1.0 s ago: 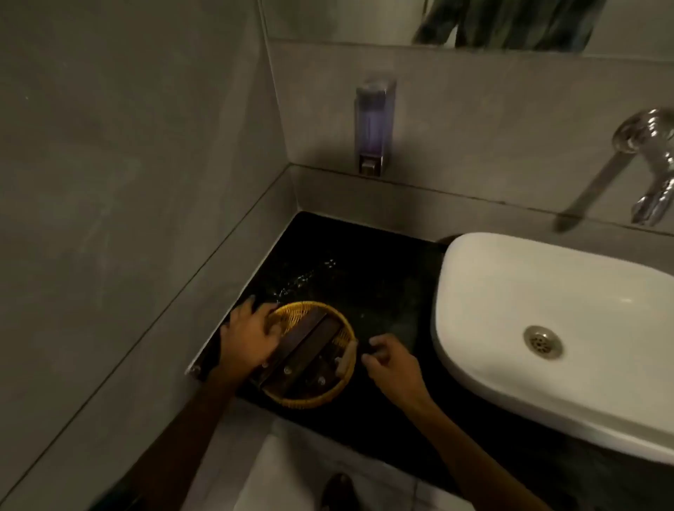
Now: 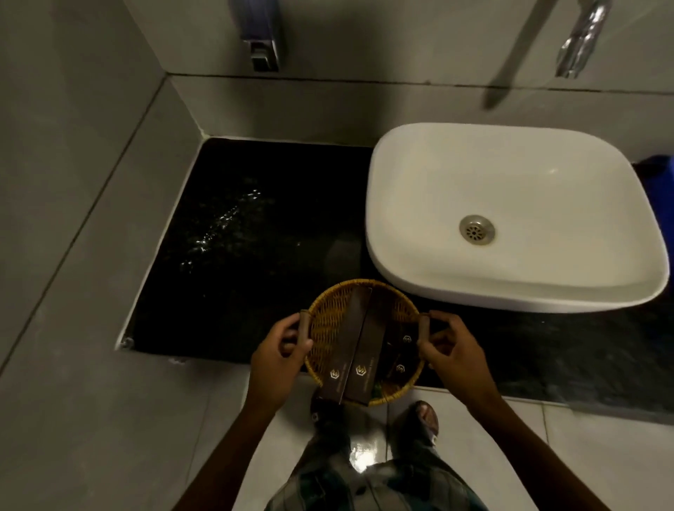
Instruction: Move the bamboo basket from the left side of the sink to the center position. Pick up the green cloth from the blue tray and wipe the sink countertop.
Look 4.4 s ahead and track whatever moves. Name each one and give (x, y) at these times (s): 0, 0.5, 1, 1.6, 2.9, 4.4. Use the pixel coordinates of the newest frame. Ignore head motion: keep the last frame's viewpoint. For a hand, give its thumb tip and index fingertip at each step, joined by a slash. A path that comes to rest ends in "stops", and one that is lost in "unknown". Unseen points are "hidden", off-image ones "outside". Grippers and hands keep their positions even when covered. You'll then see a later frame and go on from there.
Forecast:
green cloth: hidden outside outside outside (187, 308) (234, 155)
left hand: (308, 342)/(299, 315) (498, 275)/(503, 250) outside outside (230, 306)/(200, 281) (249, 166)/(239, 150)
right hand: (417, 338)/(427, 314) (620, 316)/(621, 314) outside outside (311, 225)/(329, 208) (322, 216)/(340, 205)

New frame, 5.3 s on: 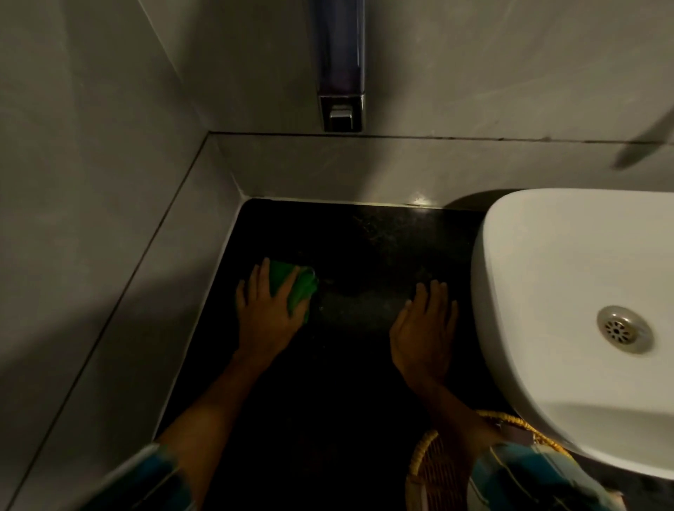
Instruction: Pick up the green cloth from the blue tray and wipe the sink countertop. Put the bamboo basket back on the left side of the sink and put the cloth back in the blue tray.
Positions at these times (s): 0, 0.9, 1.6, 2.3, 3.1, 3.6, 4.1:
round bamboo basket with toiletries: (474, 469) (474, 469) (485, 499) (319, 412) (346, 382) stops
green cloth: (289, 287) (339, 258) (339, 258) (339, 258) (372, 242) (397, 236) outside
left hand: (308, 297)/(298, 271) (362, 316)/(340, 279) outside/(421, 489) (248, 400)/(244, 379) (365, 232)/(356, 232) (406, 231)/(408, 212) outside
right hand: (411, 307)/(422, 290) (416, 310)/(420, 288) outside (389, 434)/(387, 395) (391, 252)/(402, 243) (425, 245)/(436, 229) outside

